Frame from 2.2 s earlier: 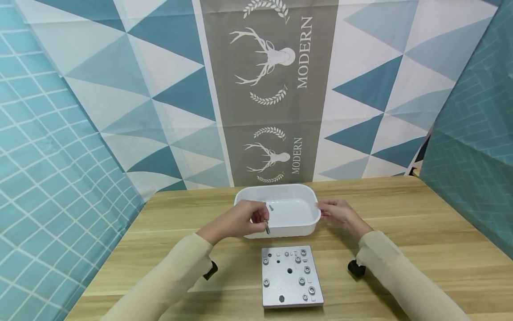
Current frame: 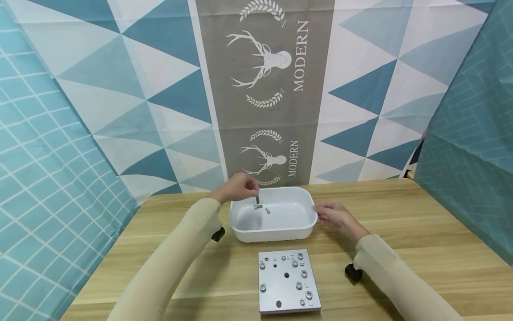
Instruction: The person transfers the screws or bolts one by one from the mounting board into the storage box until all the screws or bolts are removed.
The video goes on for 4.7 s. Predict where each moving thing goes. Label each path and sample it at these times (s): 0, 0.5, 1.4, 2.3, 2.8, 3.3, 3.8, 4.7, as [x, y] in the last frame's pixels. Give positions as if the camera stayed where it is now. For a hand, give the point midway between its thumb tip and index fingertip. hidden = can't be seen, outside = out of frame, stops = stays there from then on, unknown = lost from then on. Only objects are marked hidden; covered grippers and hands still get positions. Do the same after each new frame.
left hand: [252, 194] [257, 191] [256, 197] [255, 195] [248, 197] [253, 207] [266, 228] [270, 287]

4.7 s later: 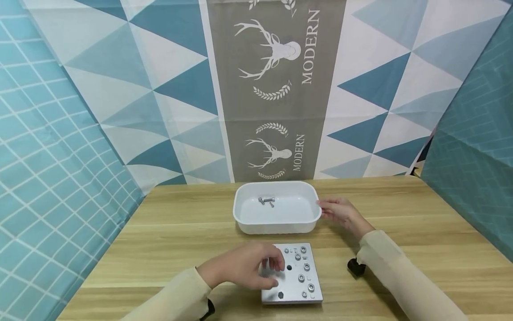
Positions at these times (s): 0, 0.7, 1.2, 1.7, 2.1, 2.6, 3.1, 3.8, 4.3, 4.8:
left hand: [274, 280] [276, 299] [276, 298] [278, 300] stops

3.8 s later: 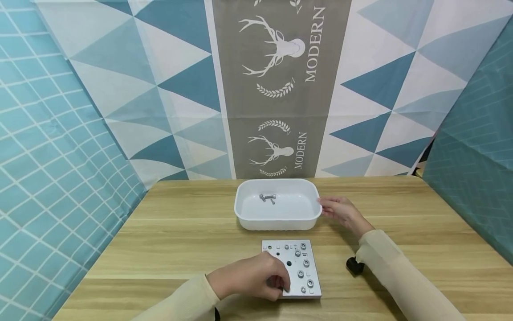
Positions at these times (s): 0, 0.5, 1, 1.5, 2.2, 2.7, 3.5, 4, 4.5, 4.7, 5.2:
black bolt: [281, 289] hidden hidden hidden [282, 288] [281, 282] [276, 263] [273, 248] [274, 232] [274, 227] [274, 217]
left hand: [279, 296] [278, 296] [278, 297] [278, 296] [277, 291] [275, 281] [271, 262] [268, 246] [268, 230] [269, 226] [269, 215]

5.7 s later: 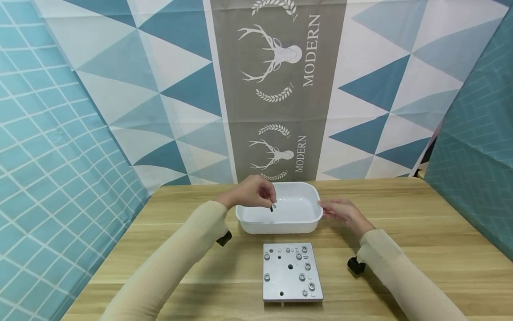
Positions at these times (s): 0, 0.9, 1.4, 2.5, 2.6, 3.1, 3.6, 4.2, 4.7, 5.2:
black bolt: [272, 208] [268, 190] [273, 189] [276, 204] stops
left hand: [267, 205] [264, 186] [269, 185] [271, 194] [271, 194] [272, 199] [270, 205] [277, 218] [279, 233] [284, 248]

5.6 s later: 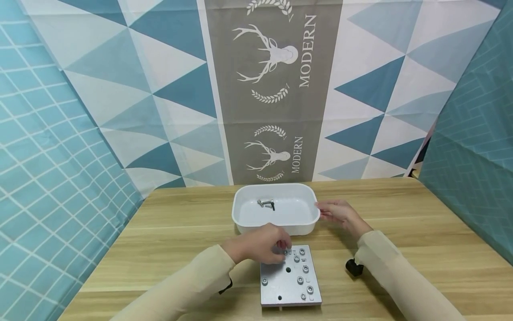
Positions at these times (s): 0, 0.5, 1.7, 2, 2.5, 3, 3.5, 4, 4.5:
left hand: [283, 257] [282, 258] [285, 258] [283, 258] [282, 253] [282, 248] [278, 240] [272, 229] [266, 221]

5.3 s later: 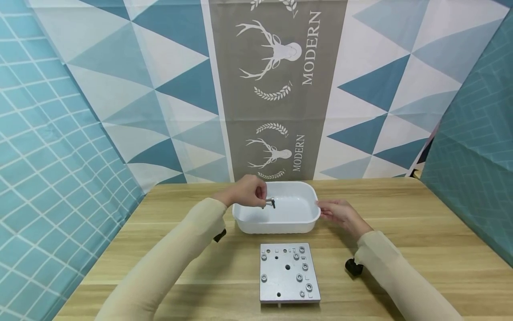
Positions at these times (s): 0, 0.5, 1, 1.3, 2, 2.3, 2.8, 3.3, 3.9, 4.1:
left hand: [258, 203] [258, 194] [262, 192] [265, 194] [264, 199] [265, 205] [271, 224] [276, 253] [289, 286] [291, 293]

